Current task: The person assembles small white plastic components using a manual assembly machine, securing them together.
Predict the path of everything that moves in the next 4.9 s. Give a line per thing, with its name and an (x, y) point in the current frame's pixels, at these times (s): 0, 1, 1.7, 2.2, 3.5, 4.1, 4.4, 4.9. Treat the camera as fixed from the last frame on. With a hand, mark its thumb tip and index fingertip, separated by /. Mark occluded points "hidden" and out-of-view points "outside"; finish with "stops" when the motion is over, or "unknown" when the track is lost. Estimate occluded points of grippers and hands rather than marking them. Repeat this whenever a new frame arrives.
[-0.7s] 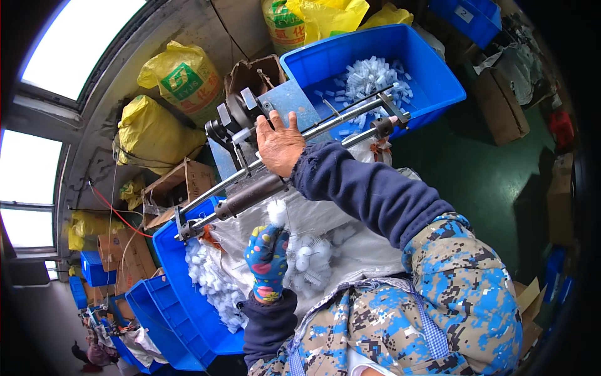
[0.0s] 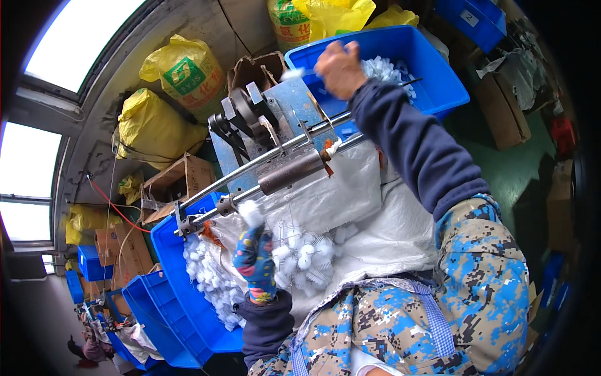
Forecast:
sliding metal carriage with cylindrical handle: (291, 172) (287, 176) (285, 178) (279, 181) (289, 172) (286, 176) (286, 178) (276, 181)
small white bristle brush: (251, 213) hidden (262, 120) (263, 120) hidden hidden hidden hidden
small white bristle brush: hidden hidden hidden hidden (276, 207) (268, 165) (265, 147) (261, 122)
left hand: (266, 238)/(257, 227) (285, 230)/(273, 212) (292, 229)/(281, 212) (291, 225)/(279, 207) (280, 226)/(260, 208) (295, 236)/(290, 229) (289, 234)/(287, 230) (264, 237)/(263, 233)
right hand: (326, 71)/(325, 69) (280, 122)/(277, 117) (275, 124)/(270, 119) (288, 137)/(285, 109) (295, 209)/(281, 191) (281, 119)/(278, 117) (277, 119)/(273, 119) (286, 138)/(283, 111)

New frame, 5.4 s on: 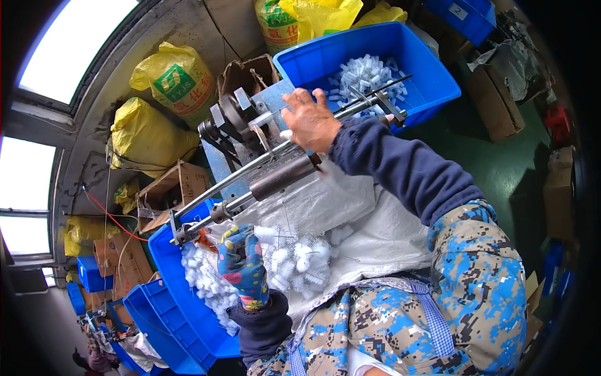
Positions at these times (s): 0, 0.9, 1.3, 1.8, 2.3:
small white bristle brush: (267, 234) (284, 138) hidden hidden hidden
small white bristle brush: hidden hidden hidden (277, 212) (315, 214)
left hand: (253, 240)/(249, 236) (289, 220)/(281, 207) (296, 224)/(293, 216) (284, 245)/(282, 229) (295, 245)/(293, 222)
right hand: (294, 131)/(291, 107) (302, 142)/(288, 128) (272, 126)/(265, 122) (271, 126)/(267, 122) (268, 123)/(264, 122)

